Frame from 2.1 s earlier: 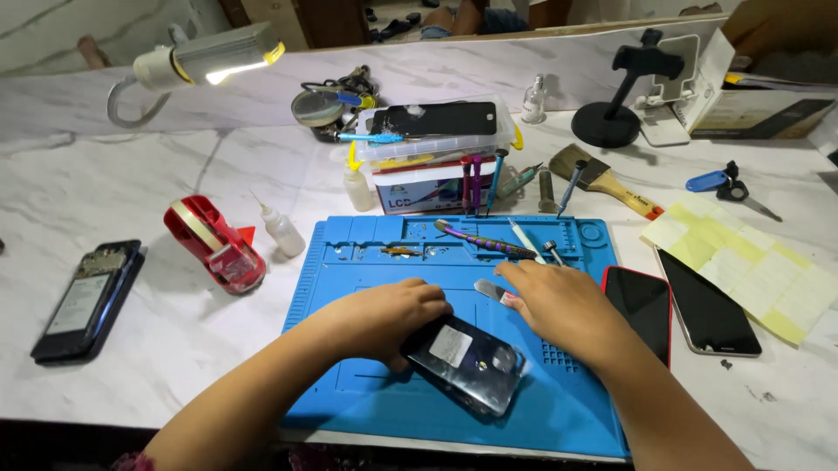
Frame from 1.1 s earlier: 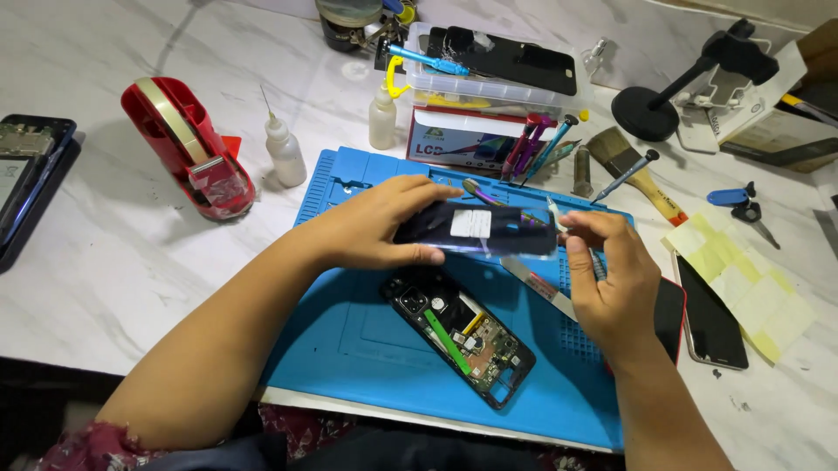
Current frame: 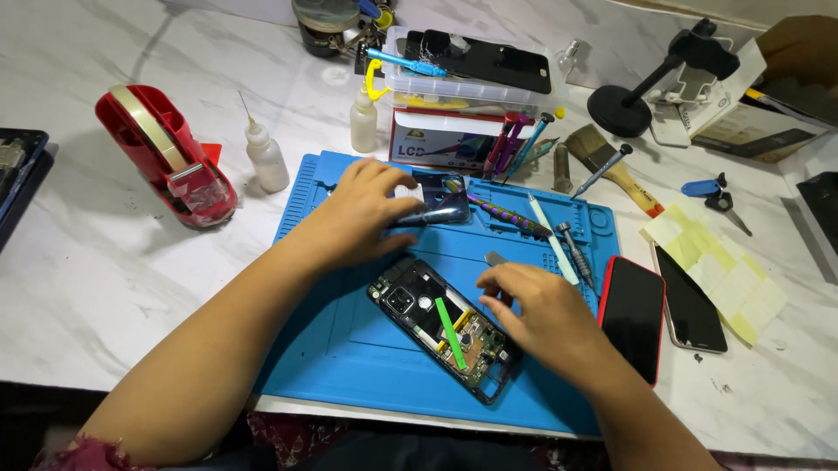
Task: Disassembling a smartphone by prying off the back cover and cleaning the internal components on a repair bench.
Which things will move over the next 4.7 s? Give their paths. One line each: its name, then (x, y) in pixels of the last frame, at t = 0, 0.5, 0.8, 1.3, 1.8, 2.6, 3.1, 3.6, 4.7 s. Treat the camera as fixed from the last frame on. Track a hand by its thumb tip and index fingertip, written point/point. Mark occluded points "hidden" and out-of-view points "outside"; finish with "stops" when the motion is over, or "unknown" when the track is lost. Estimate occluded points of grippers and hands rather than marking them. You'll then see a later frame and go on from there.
black phone midframe with camera lenses: (443, 327) (464, 334) (456, 336) (442, 313) (439, 318) (453, 323) (455, 289) (473, 248) (495, 228)
phone body with exposed battery and circuit board: (443, 330) (459, 343) (450, 342) (439, 324) (438, 326) (447, 329) stops
green plastic pry tool: (450, 334) (452, 345) (449, 336) (381, 334) (378, 325) stops
small SIM card tray: hidden hidden hidden hidden (458, 317) (471, 278) stops
left hand: (409, 241)/(419, 206) (442, 320)/(435, 320) (437, 320)/(439, 318) (364, 326)/(382, 308) (386, 282)/(388, 260) (387, 332)/(427, 267) (386, 299)/(415, 232) (416, 258)/(433, 171) (441, 242)/(439, 160)
right hand: (489, 301)/(479, 291) (469, 379)/(483, 331) (456, 406)/(469, 324) (454, 354)/(458, 333) (467, 328)/(471, 313) (476, 287)/(481, 269) (494, 261)/(489, 257) (529, 237)/(514, 225) (564, 218)/(548, 210)

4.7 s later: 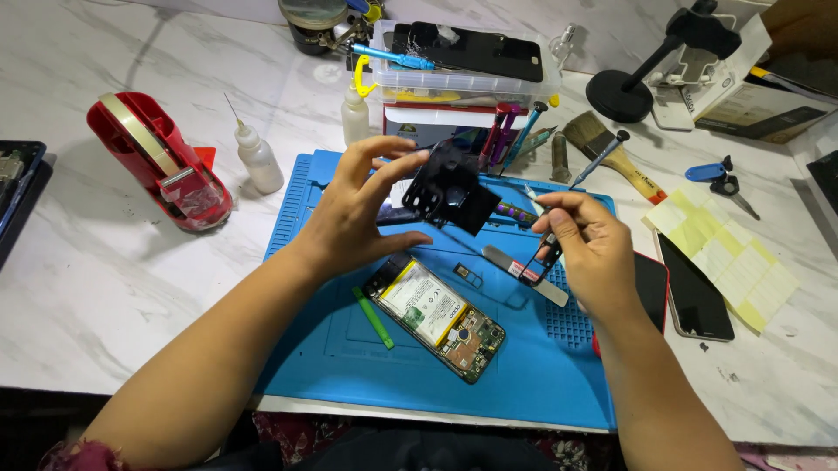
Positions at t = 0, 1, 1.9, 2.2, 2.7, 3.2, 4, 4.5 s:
black phone midframe with camera lenses: (477, 221) (495, 202) (492, 201) (512, 173) (489, 192) (446, 231) (462, 280) (470, 310)
phone body with exposed battery and circuit board: (435, 318) (435, 318) (448, 316) (463, 323) (465, 324) (457, 326) stops
left hand: (434, 236)/(426, 154) (457, 331)/(462, 317) (418, 238)/(425, 237) (435, 335)/(441, 280) (461, 309)/(459, 268) (437, 212)/(449, 177) (461, 262)/(486, 240) (483, 325)/(513, 277)
right hand: (559, 208)/(543, 201) (572, 202)/(555, 194) (572, 205)/(556, 195) (584, 200)/(593, 181) (564, 211)/(571, 192) (499, 251)/(503, 236) (501, 267)/(509, 257) (520, 285)/(528, 276)

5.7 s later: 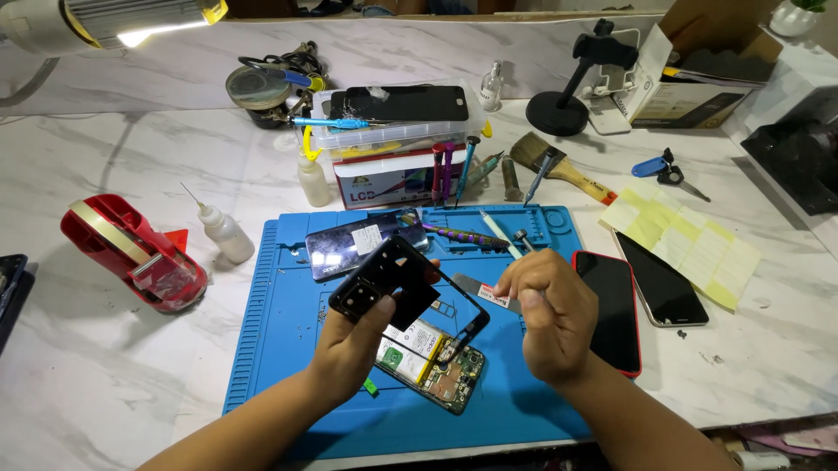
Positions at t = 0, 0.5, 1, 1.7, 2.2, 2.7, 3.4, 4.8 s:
black phone midframe with camera lenses: (411, 304) (402, 313) (409, 313) (420, 352) (425, 357) (413, 323) (410, 344) (413, 319)
left hand: (393, 302)/(411, 252) (370, 279)/(406, 254) (388, 299)/(417, 265) (426, 367)/(457, 306) (430, 367)/(479, 305) (405, 315)/(433, 266) (429, 343)/(447, 295) (407, 299)/(440, 280)
right hand: (532, 288)/(520, 309) (475, 276)/(480, 276) (457, 301)/(456, 287) (463, 313)/(470, 312) (469, 320)/(474, 319) (496, 303)/(478, 306) (461, 307)/(465, 305) (482, 292)/(480, 299)

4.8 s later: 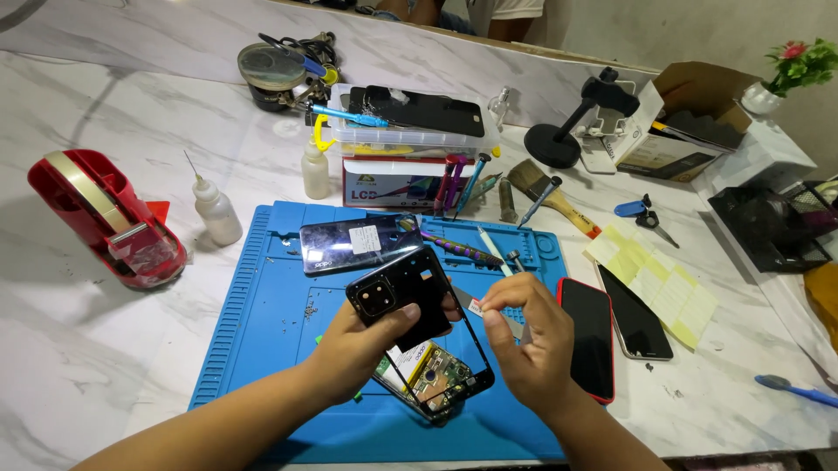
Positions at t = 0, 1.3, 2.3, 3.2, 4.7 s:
black phone midframe with camera lenses: (422, 327) (570, 216) (414, 290) (431, 291) (429, 291)
left hand: (420, 307)/(450, 292) (335, 218)/(363, 237) (428, 303)/(369, 206) (432, 305)/(434, 300) (431, 312)/(434, 311)
right hand: (491, 308)/(486, 315) (586, 257)/(574, 261) (439, 332)/(444, 344) (441, 337)/(453, 350) (436, 335)/(453, 352)

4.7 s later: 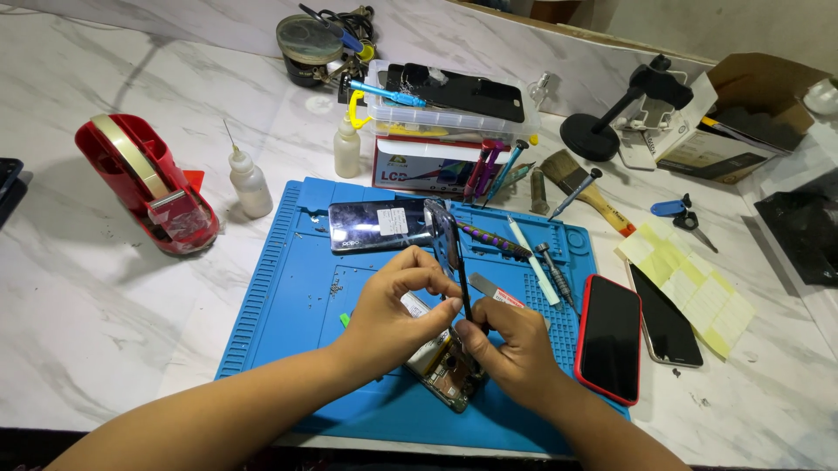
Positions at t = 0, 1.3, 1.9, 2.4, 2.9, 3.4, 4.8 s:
black phone midframe with camera lenses: (457, 279) (460, 277) (459, 279) (459, 278) (454, 279) (452, 282) (470, 265)
left hand: (459, 301)/(462, 300) (449, 280)/(445, 288) (463, 299)/(463, 295) (461, 302)/(460, 297) (458, 309)/(451, 311) (452, 308)/(448, 311) (425, 253)/(443, 251)
right hand: (461, 324)/(476, 343) (466, 330)/(468, 346) (461, 327)/(475, 345) (459, 328)/(476, 345) (458, 332)/(470, 348) (455, 331)/(469, 347) (507, 279)/(497, 308)

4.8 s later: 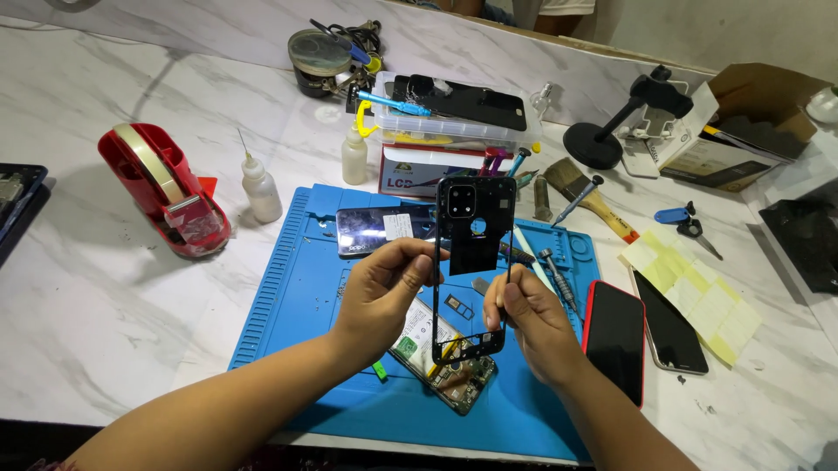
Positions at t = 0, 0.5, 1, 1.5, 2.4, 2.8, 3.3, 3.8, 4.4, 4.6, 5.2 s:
black phone midframe with camera lenses: (473, 268) (476, 270) (475, 269) (467, 266) (455, 271) (456, 270) (446, 259) (441, 255) (439, 247) (457, 224) (431, 245)
left hand: (429, 256)/(446, 254) (450, 285)/(454, 264) (457, 293)/(454, 265) (438, 265)/(441, 256) (395, 228)/(406, 225) (393, 223)/(404, 236) (376, 197)/(387, 210) (370, 194)/(383, 206) (368, 193)/(380, 200) (395, 209)/(381, 194) (465, 307)/(466, 300)
right hand: (509, 282)/(500, 310) (508, 273)/(496, 299) (510, 272)/(499, 297) (510, 271)/(499, 299) (498, 276)/(496, 302) (502, 274)/(491, 291) (509, 284)/(492, 302) (506, 299)/(490, 302) (485, 322)/(486, 301) (491, 310)/(491, 287) (463, 324)/(472, 306)

